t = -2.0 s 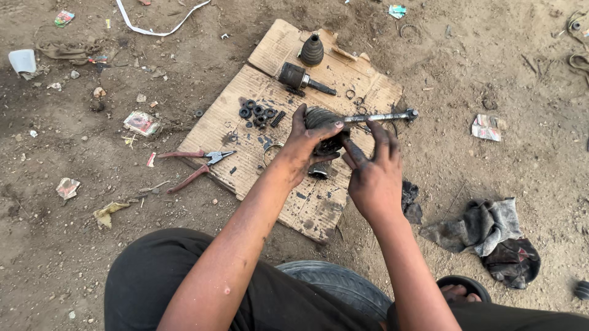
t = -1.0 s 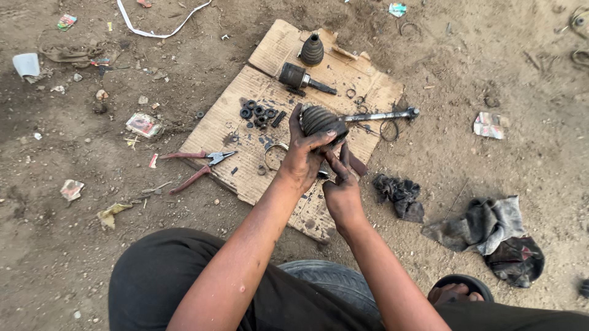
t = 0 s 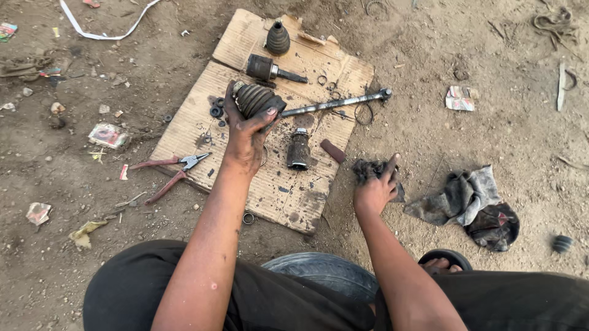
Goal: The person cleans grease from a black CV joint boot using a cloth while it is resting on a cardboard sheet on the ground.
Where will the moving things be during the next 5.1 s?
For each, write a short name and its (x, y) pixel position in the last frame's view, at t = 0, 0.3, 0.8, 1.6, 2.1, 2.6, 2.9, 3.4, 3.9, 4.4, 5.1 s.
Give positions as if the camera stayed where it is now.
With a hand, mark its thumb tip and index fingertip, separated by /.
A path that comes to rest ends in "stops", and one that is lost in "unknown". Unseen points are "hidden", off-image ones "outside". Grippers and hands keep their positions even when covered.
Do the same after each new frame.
black ribbed CV joint boot: (257, 101) (261, 103) (261, 112) (266, 120) (270, 112) (302, 131) (291, 153) (280, 168) (261, 193) stops
light grey wiping cloth: (479, 191) (479, 191) (479, 191) (479, 191) outside (454, 167) (421, 174) (415, 186) (373, 177) (321, 142) (270, 111)
small black greasy rag: (375, 175) (376, 175) (379, 187) stops
left hand: (270, 115)/(230, 84) (274, 117)/(234, 89) (275, 126)/(239, 95) (275, 128)/(243, 101) (277, 122)/(248, 91) (302, 130)/(278, 109) (309, 172)/(263, 121) (372, 193)/(368, 145) (361, 161)/(376, 137) (330, 123)/(315, 120) (265, 105)/(268, 104)
right hand: (361, 188)/(365, 171) (373, 181)/(371, 174) (362, 164)/(373, 131) (482, 171)/(489, 166) (579, 122)/(579, 107) (514, 129)/(517, 108) (451, 143)/(452, 115) (426, 160)/(417, 125) (494, 122)/(397, 106) (348, 113)/(305, 114) (262, 128)/(264, 109)

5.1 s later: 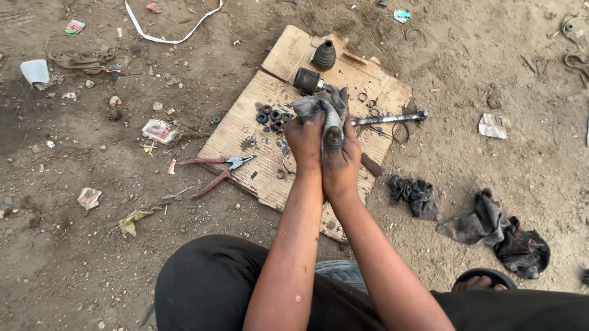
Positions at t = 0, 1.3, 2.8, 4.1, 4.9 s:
light grey wiping cloth: (327, 118) (416, 161) (294, 131) (307, 102) (379, 171)
left hand: (319, 112)/(320, 112) (410, 144)/(402, 139) (300, 111)/(306, 116) (284, 71)/(323, 85) (395, 134)/(387, 143)
right hand: (331, 133)/(327, 116) (415, 137)/(404, 123) (330, 184)/(339, 151) (515, 169)/(509, 138) (443, 152)/(420, 152)

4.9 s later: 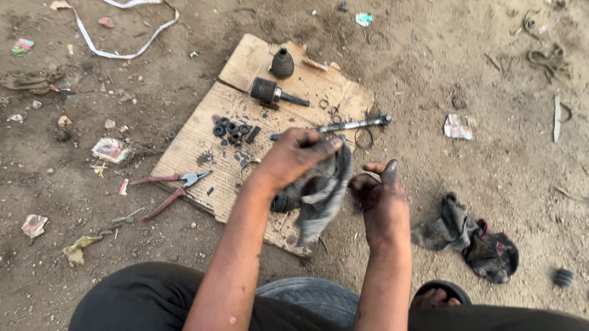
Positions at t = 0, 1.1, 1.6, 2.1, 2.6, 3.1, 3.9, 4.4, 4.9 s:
black ribbed CV joint boot: (283, 200) (283, 200) (295, 201) (296, 207) (295, 198) (304, 224) (241, 177) (273, 178) (326, 193)
light grey wiping cloth: (324, 188) (384, 193) (392, 201) (323, 193) (311, 198) (318, 231) (334, 193) (328, 190) (329, 215)
left hand: (336, 151)/(332, 159) (308, 197)/(294, 187) (306, 176)/(301, 177) (275, 162)/(297, 160) (290, 162)/(299, 164) (304, 180)/(316, 173) (223, 147)/(253, 140) (256, 151)/(276, 141) (315, 172)/(327, 157)
right hand: (387, 165)/(366, 167) (428, 179)/(406, 162) (424, 182)/(422, 174) (335, 216)/(328, 209) (314, 203)/(318, 195) (313, 217)/(307, 211) (372, 214)/(344, 180) (341, 196)/(333, 186) (333, 190)/(326, 177)

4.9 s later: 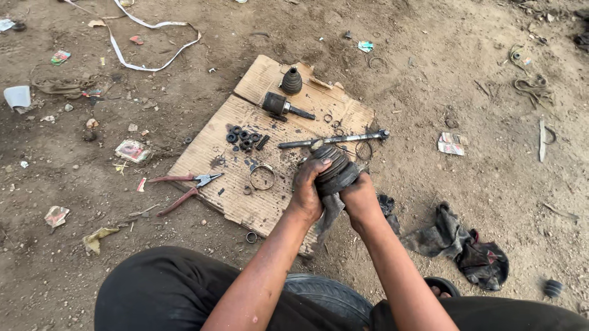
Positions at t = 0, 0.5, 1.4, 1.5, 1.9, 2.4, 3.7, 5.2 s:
black ribbed CV joint boot: (333, 168) (344, 172) (371, 156) (374, 154) (339, 166) (345, 167) (353, 165) (289, 148)
light grey wiping cloth: (331, 207) (339, 210) (354, 198) (365, 193) (343, 212) (343, 214) (334, 209) (341, 185)
left hand: (321, 161)/(332, 151) (340, 168)/(341, 159) (350, 164)/(354, 159) (357, 171)/(350, 157) (351, 173)/(345, 166) (364, 174)/(354, 172) (363, 184)/(350, 154) (265, 142)/(281, 130)
right hand: (336, 184)/(330, 172) (346, 175)/(354, 172) (376, 170)/(378, 149) (376, 168)/(370, 157) (343, 177)/(334, 179) (370, 168)/(354, 166) (352, 169)/(363, 158) (379, 166)/(386, 169)

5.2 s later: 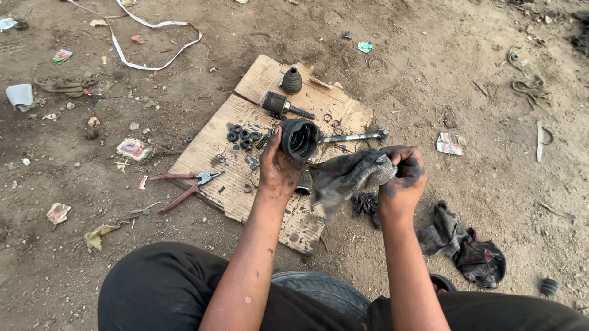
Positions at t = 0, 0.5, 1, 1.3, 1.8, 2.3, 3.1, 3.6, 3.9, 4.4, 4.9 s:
black ribbed CV joint boot: (300, 140) (297, 195) (313, 205) stops
light grey wiping cloth: (350, 177) (360, 170) (345, 184) (321, 182) (329, 182) (327, 183) (317, 181) (315, 183) (316, 183) (313, 185) (311, 185)
small black greasy rag: (366, 206) (366, 206) (366, 206) (366, 206) (366, 206) (366, 206) (366, 206) (381, 201) (381, 204) (386, 214) (386, 214)
left hand: (276, 133)/(291, 123) (304, 200)/(290, 187) (345, 179)/(344, 158) (341, 174)/(331, 157) (347, 171)/(339, 158) (339, 176)/(332, 162) (329, 171)/(313, 154) (326, 173)/(311, 158) (326, 174)/(316, 168) (322, 175)/(312, 166) (315, 180)/(309, 167)
right hand: (387, 159)/(395, 161) (379, 162)/(397, 158) (370, 163)/(376, 155) (374, 163)/(374, 146) (349, 164)/(353, 154) (365, 157)/(364, 156) (393, 198)/(406, 202) (387, 221)/(408, 219) (393, 224)/(395, 225) (424, 229)/(437, 227) (454, 224)/(442, 215)

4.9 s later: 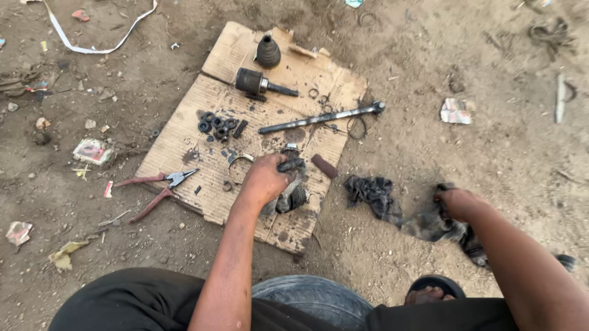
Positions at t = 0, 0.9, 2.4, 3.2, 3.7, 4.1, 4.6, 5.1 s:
light grey wiping cloth: (289, 184) (294, 182) (291, 178) (330, 193) (371, 206) (304, 188) (298, 171) (417, 176)
left hand: (292, 179)/(286, 164) (300, 176)/(289, 162) (296, 157)/(285, 151) (242, 150)/(262, 157) (324, 174)/(330, 192) (287, 171)/(308, 149) (272, 167)/(291, 165) (332, 206)/(334, 196)
right hand: (448, 205)/(435, 196) (442, 177)/(449, 167) (372, 170)/(375, 164) (379, 159)/(372, 157) (437, 159)/(391, 149) (302, 277)/(286, 241) (313, 229)/(316, 220) (452, 169)/(424, 151)

